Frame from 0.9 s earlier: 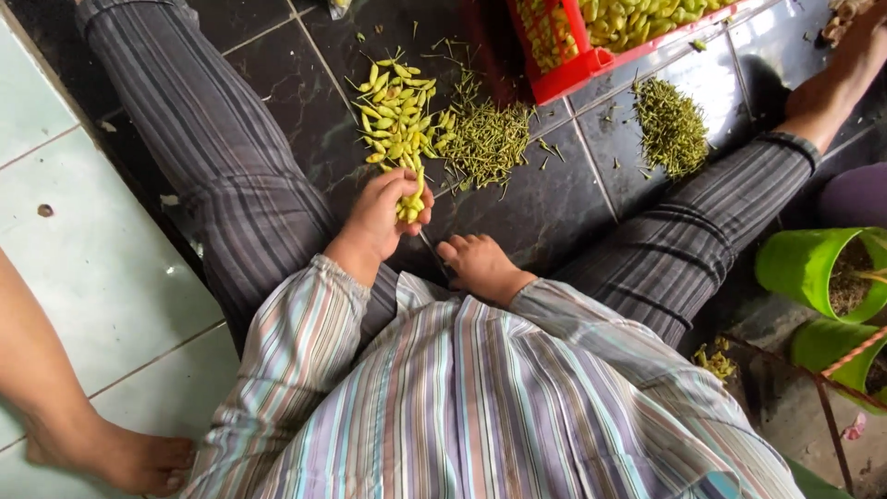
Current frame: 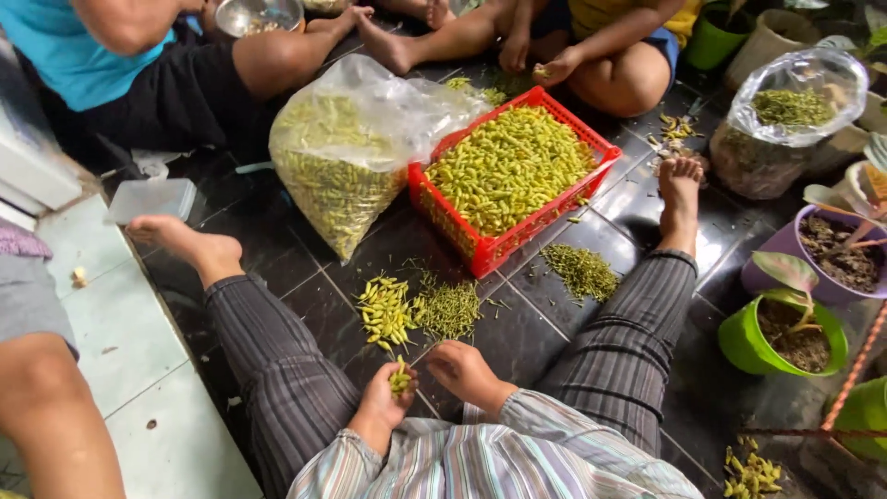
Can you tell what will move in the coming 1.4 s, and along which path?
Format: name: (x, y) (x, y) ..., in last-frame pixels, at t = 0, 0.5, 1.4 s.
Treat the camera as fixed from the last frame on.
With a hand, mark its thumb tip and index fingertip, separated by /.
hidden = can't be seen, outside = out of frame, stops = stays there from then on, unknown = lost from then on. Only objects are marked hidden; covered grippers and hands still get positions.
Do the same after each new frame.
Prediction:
left hand: (397, 362)/(406, 365) (431, 175)/(433, 191) (362, 333)/(364, 333)
right hand: (432, 371)/(429, 361) (476, 361)/(477, 360) (401, 323)/(404, 320)

